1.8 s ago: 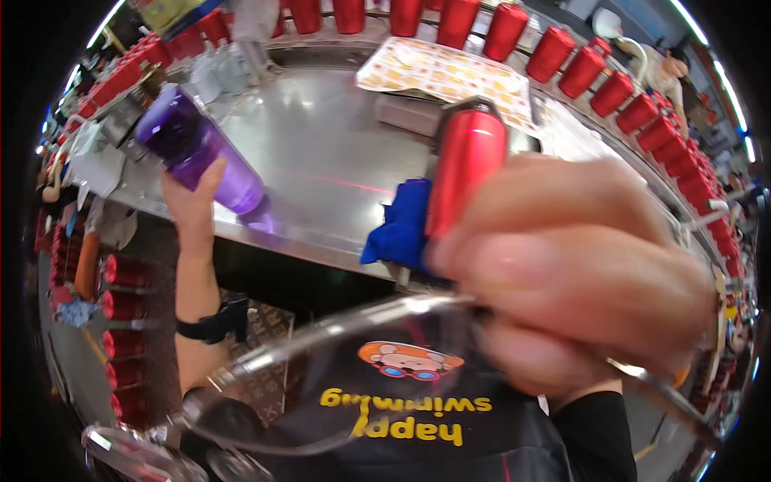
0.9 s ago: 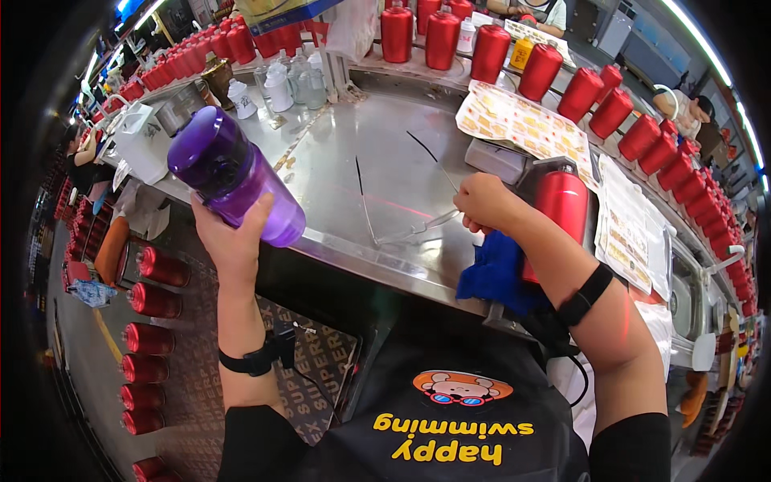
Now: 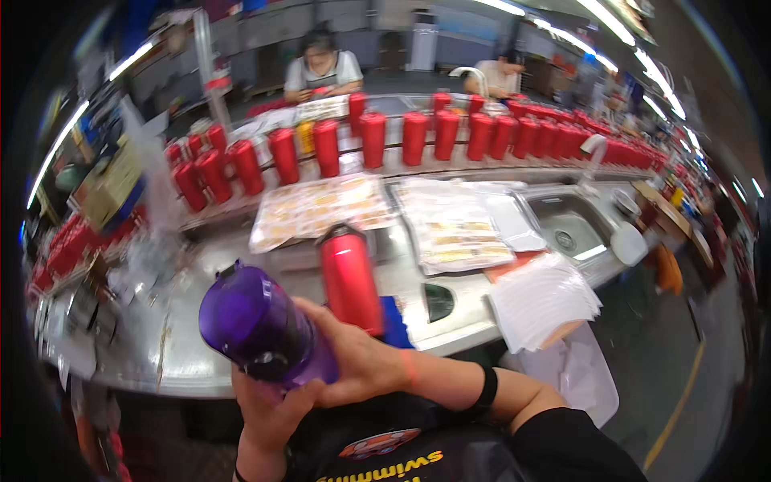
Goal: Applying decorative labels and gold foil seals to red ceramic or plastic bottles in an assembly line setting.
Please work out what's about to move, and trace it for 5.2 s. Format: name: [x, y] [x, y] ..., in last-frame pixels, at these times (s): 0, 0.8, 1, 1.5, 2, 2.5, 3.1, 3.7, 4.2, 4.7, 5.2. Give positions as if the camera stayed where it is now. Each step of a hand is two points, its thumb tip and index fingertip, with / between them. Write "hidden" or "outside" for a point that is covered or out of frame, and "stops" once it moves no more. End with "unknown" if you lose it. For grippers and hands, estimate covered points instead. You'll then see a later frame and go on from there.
purple translucent water bottle: [301, 355] [443, 349] [447, 339] [503, 311] [573, 321] [642, 345] [663, 367] [680, 385] [674, 413] [675, 413] [681, 371]
purple and black bottle lid: [249, 319] [452, 307] [463, 276] [364, 301] [371, 329] hidden hidden hidden [422, 325] [416, 332] [428, 341]
left hand: [317, 382]/[274, 320] [464, 365]/[474, 276] [499, 296]/[445, 234] [341, 281]/[356, 271] [357, 305]/[379, 305] [412, 301]/[425, 296] [392, 311]/[397, 298] [411, 299]/[428, 307] [409, 302]/[420, 308] [408, 309]/[416, 310] [413, 306]/[426, 316]
right hand: [309, 395]/[288, 295] [433, 389]/[433, 298] [443, 380]/[448, 292] [483, 360]/[521, 266] [533, 370]/[604, 280] [596, 393]/[674, 311] unknown

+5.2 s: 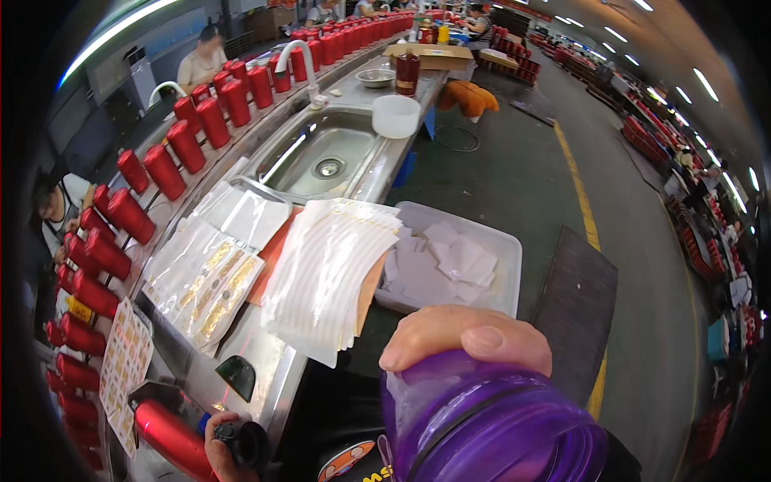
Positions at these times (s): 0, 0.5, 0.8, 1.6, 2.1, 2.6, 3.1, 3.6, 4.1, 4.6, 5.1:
purple translucent water bottle: [476, 422] [411, 435] [371, 451] outside outside outside outside outside outside outside hidden
left hand: [205, 440]/[227, 418] [215, 445]/[230, 417] [219, 443]/[236, 416] [226, 440]/[239, 412] [229, 440]/[240, 411] stops
right hand: [458, 441]/[446, 336] [447, 431]/[382, 369] [394, 442]/[300, 399] outside unknown

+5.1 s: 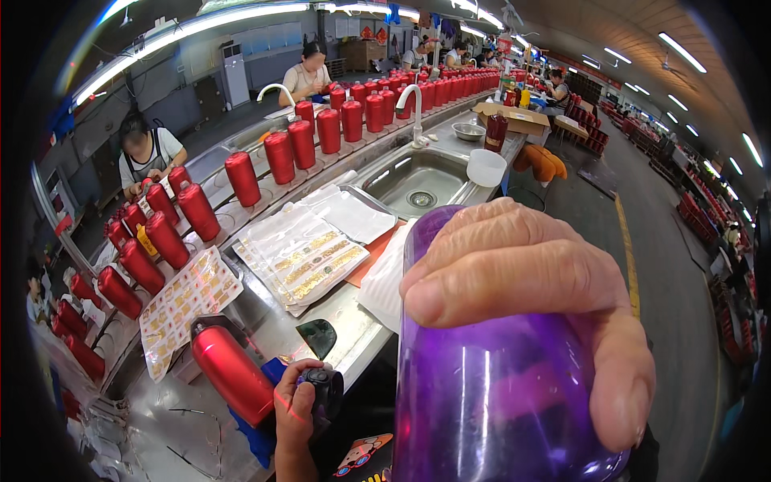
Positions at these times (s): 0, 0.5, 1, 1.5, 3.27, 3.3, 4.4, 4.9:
purple translucent water bottle: [492, 358] [497, 368] [503, 380] [515, 405] hidden hidden [363, 319] [357, 330]
purple and black bottle lid: [320, 390] [319, 390] [319, 391] [321, 390] [323, 392] [324, 391] [290, 271] [307, 298]
left hand: [308, 382]/[319, 367] [308, 383]/[318, 368] [307, 384]/[318, 367] [309, 381]/[319, 365] [312, 382]/[319, 365] [312, 382]/[319, 365] [294, 243]/[280, 237] [335, 303]/[316, 250]

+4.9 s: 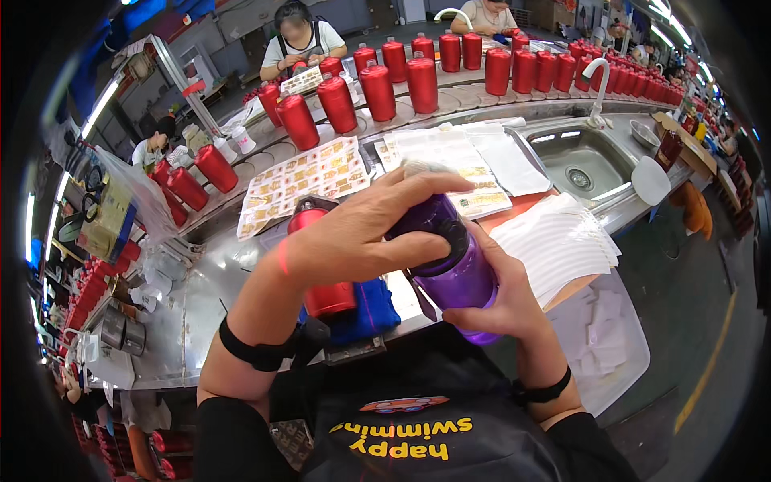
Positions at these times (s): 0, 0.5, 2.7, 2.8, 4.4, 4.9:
purple translucent water bottle: [461, 280] [452, 279] [197, 285] [189, 292] [141, 312] [141, 312]
purple and black bottle lid: [428, 229] [414, 224] [149, 251] [144, 258] [113, 295] [113, 295]
left hand: [453, 248]/[459, 184] [438, 232]/[418, 158] [180, 292]/[169, 265] [174, 293]/[163, 269] unknown
right hand: [448, 312]/[463, 220] [441, 314]/[452, 218] [193, 309]/[183, 243] [196, 310]/[178, 240] unknown

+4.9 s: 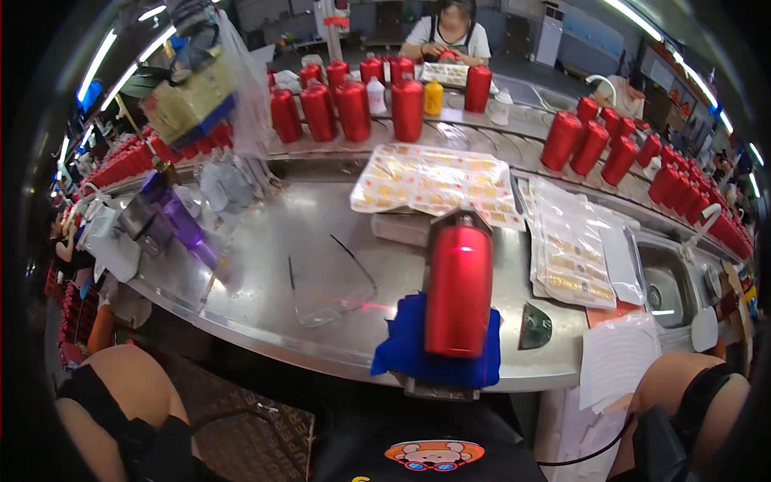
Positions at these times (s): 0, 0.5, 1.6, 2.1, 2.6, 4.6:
wire-framed eyeglasses: [341, 310] [341, 310] [292, 289] [363, 324] [474, 431] hidden

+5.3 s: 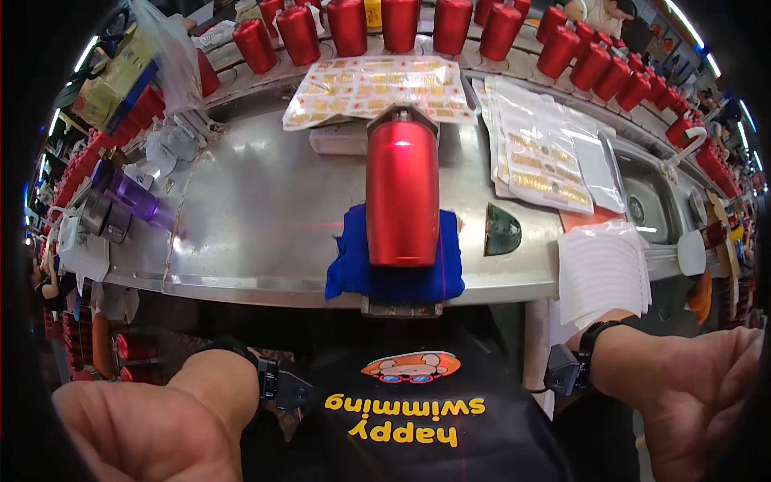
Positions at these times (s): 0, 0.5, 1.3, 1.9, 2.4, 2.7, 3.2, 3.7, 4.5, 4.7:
red metallic bottle: [402, 193] [402, 193] [423, 194] [424, 198] [430, 197] [424, 193] stops
gold Chinese character decal: hidden hidden hidden hidden [460, 61] [486, 85] [506, 164] [432, 180] stops
left hand: outside [302, 374]/[251, 287] [428, 267]/[399, 191] [424, 273]/[390, 200] [428, 273]/[389, 196] [435, 269]/[388, 191] [430, 263]/[392, 189] [427, 253]/[387, 179] [424, 186]/[390, 151] [423, 186]/[389, 152]

